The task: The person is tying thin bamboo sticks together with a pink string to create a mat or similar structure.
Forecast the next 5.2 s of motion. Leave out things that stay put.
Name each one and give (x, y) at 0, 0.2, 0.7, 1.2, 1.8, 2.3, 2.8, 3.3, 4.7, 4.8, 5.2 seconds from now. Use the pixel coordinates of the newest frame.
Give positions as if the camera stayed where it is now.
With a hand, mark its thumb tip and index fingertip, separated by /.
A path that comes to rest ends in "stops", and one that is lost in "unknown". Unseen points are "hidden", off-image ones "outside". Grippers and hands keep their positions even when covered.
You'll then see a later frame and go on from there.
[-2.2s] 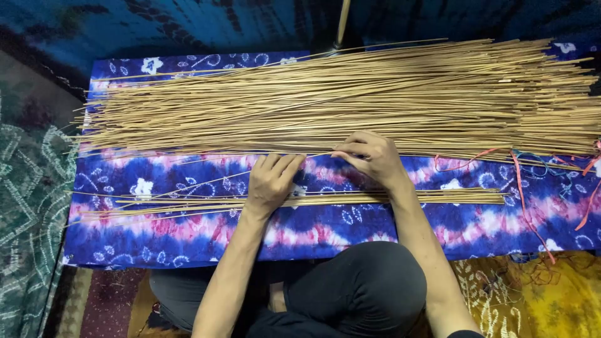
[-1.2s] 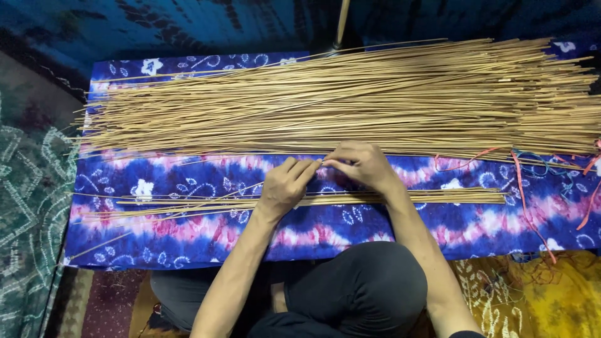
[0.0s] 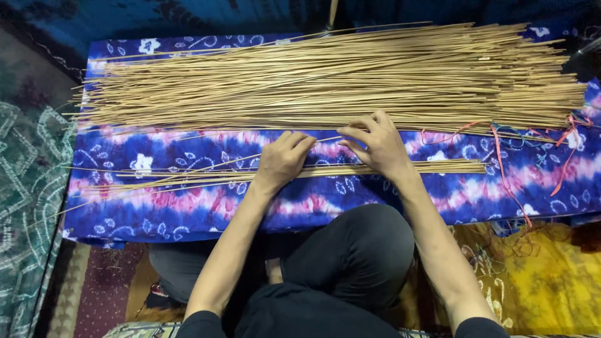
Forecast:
small bundle of bamboo sticks: (286, 174) (286, 174) (300, 176) (306, 175) (305, 179) (311, 176) (307, 177) (301, 177) (263, 180) stops
single thin bamboo stick: (202, 169) (225, 170) (259, 181) hidden hidden hidden hidden hidden hidden hidden hidden
left hand: (311, 141)/(313, 141) (310, 150)/(314, 148) (338, 168)/(335, 168) (347, 166)/(350, 165) (338, 182)/(342, 170) (345, 177)/(341, 171) (356, 175)/(335, 166) (356, 174)/(336, 163) (352, 173)/(336, 163) (354, 169)/(337, 161) (359, 173)/(335, 164)
right hand: (343, 140)/(340, 131) (368, 147)/(366, 142) (368, 170)/(364, 165) (391, 165)/(392, 163) (401, 182)/(398, 168) (399, 174)/(399, 168) (509, 147)/(498, 126) (516, 161)/(508, 136) (478, 157)/(452, 134) (487, 157)/(466, 135) (464, 153)/(435, 130)

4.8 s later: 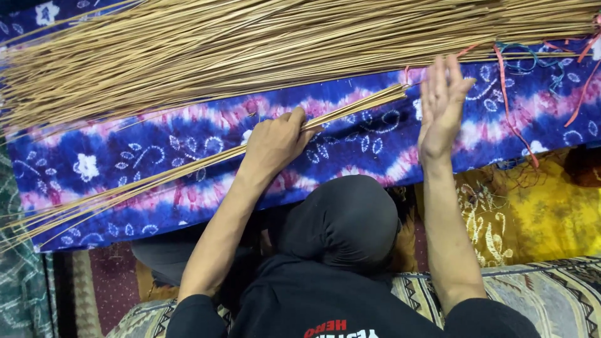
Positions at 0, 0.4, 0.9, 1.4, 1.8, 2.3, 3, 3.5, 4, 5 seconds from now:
small bundle of bamboo sticks: (211, 161) (212, 162) (206, 163) (191, 166) (190, 158) (213, 147) (218, 146) (227, 145) (235, 152) (250, 152)
left hand: (317, 127)/(294, 122) (323, 131)/(294, 125) (322, 132)/(294, 125) (308, 132)/(300, 132) (302, 131)/(295, 129) (293, 132)/(281, 138) (271, 137)/(268, 138) (244, 149)/(249, 139) (234, 155)/(239, 148) (235, 158)/(237, 153)
right hand: (474, 90)/(453, 57) (443, 91)/(410, 59) (434, 96)/(421, 50) (347, 113)/(351, 84) (336, 122)/(322, 112) (318, 131)/(320, 125) (320, 128)/(315, 119) (331, 127)/(324, 112) (331, 133)/(322, 117) (339, 135)/(330, 119)

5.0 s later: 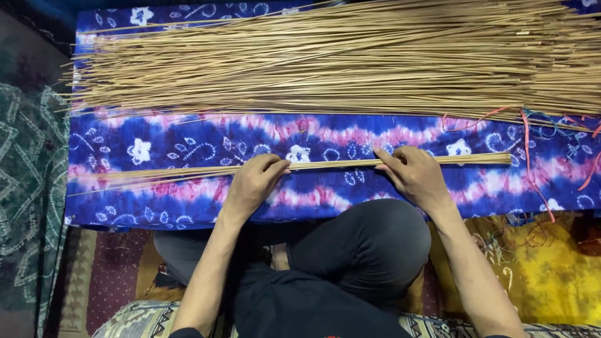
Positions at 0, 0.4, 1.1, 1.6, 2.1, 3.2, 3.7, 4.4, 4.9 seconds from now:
single thin bamboo stick: hidden hidden hidden hidden hidden (274, 65) (224, 108) (204, 136) (204, 146)
left hand: (286, 167)/(289, 163) (289, 168)/(288, 160) (328, 77)/(327, 67) (326, 64)/(327, 53) (328, 61)/(327, 47) (344, 65)/(342, 58) (308, 110)/(321, 104) (300, 137)/(307, 133) (305, 140)/(314, 135)
right hand: (379, 165)/(374, 150) (376, 166)/(373, 151) (404, 57)/(406, 52) (399, 53)/(398, 48) (401, 56)/(396, 47) (395, 59)/(385, 54) (363, 112)/(348, 106) (368, 131)/(358, 131) (357, 133)/(349, 132)

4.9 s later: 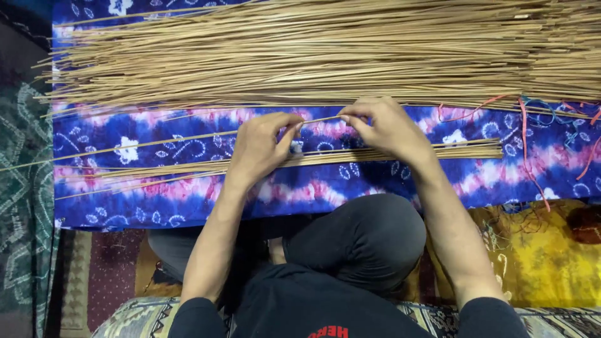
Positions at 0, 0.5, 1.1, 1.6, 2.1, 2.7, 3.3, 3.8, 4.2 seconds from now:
single thin bamboo stick: (188, 138) (183, 139) (178, 144) (182, 144) (191, 142) (190, 145) (198, 144) (209, 136) (211, 135)
left hand: (294, 129)/(303, 123) (292, 127)/(300, 123) (291, 132)/(296, 129) (294, 133)/(291, 131) (310, 137)/(298, 137) (307, 126)/(295, 134) (316, 133)/(309, 134) (316, 135)/(309, 136) (315, 133)/(304, 134)
right hand: (348, 120)/(340, 120) (351, 119)/(341, 119) (343, 127)/(335, 126) (350, 125)/(343, 124) (332, 135)/(326, 134) (353, 125)/(343, 128) (351, 125)/(340, 124) (342, 128)/(333, 128) (339, 126)/(330, 126)

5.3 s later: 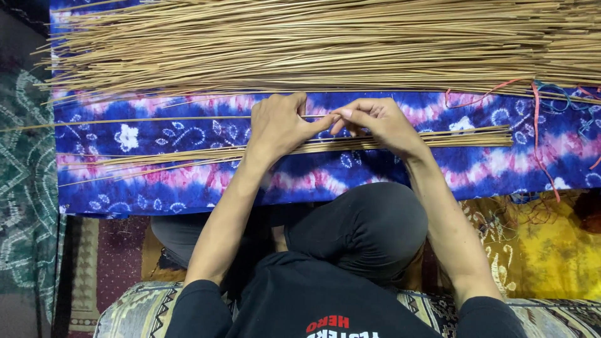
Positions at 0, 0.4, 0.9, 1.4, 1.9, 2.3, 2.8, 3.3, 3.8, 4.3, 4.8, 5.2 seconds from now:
single thin bamboo stick: (202, 118) (204, 123) (211, 120) (211, 109) (253, 121) (269, 127) (281, 127) (306, 120) (315, 116) (315, 106) (314, 104) (334, 106)
left hand: (334, 120)/(298, 123) (325, 119)/(313, 123) (313, 116)/(318, 115) (299, 111)/(303, 107) (311, 119)/(314, 117) (316, 124)/(318, 125) (311, 129)/(312, 130) (317, 123)/(321, 121) (303, 120)/(307, 115) (292, 109)/(298, 104) (275, 105)/(280, 100) (284, 109)/(288, 102)
right hand: (344, 112)/(334, 116) (354, 112)/(353, 113) (335, 115)/(327, 112) (375, 115)/(364, 111) (352, 118)/(345, 115) (344, 126)/(337, 125) (357, 130)/(348, 128) (352, 119)/(346, 119) (360, 110)/(354, 104) (359, 107)/(351, 102) (354, 107)/(345, 97) (351, 107)/(339, 98)

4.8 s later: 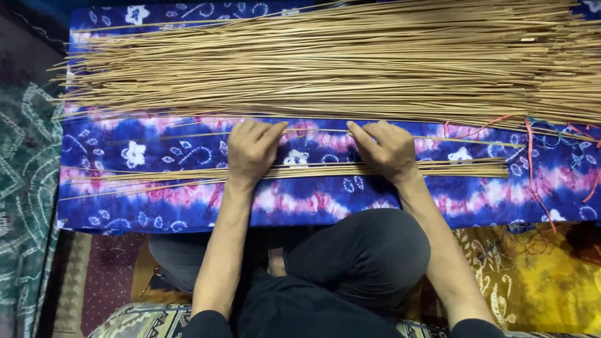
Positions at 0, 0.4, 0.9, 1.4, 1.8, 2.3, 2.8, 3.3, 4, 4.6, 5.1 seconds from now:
single thin bamboo stick: (319, 131) (339, 133) (359, 138) (376, 139) (392, 136) (416, 136) (429, 141) (443, 134) (470, 142) (427, 130) (402, 130)
left hand: (281, 129)/(286, 125) (290, 133)/(294, 127) (306, 138)/(311, 133) (308, 140)/(316, 133) (299, 132)/(304, 126) (313, 137)/(316, 134) (300, 130)/(305, 124) (311, 141)/(318, 135) (270, 117)/(279, 121) (236, 111)/(251, 111) (299, 124)/(311, 129)
right hand: (357, 134)/(349, 125) (355, 135)/(344, 126) (348, 136)/(344, 131) (344, 134)/(348, 131) (344, 137)/(358, 133) (340, 137)/(358, 136) (349, 134)/(355, 134) (342, 136)/(333, 131) (362, 129)/(351, 119) (353, 123)/(342, 111) (342, 127)/(330, 120)

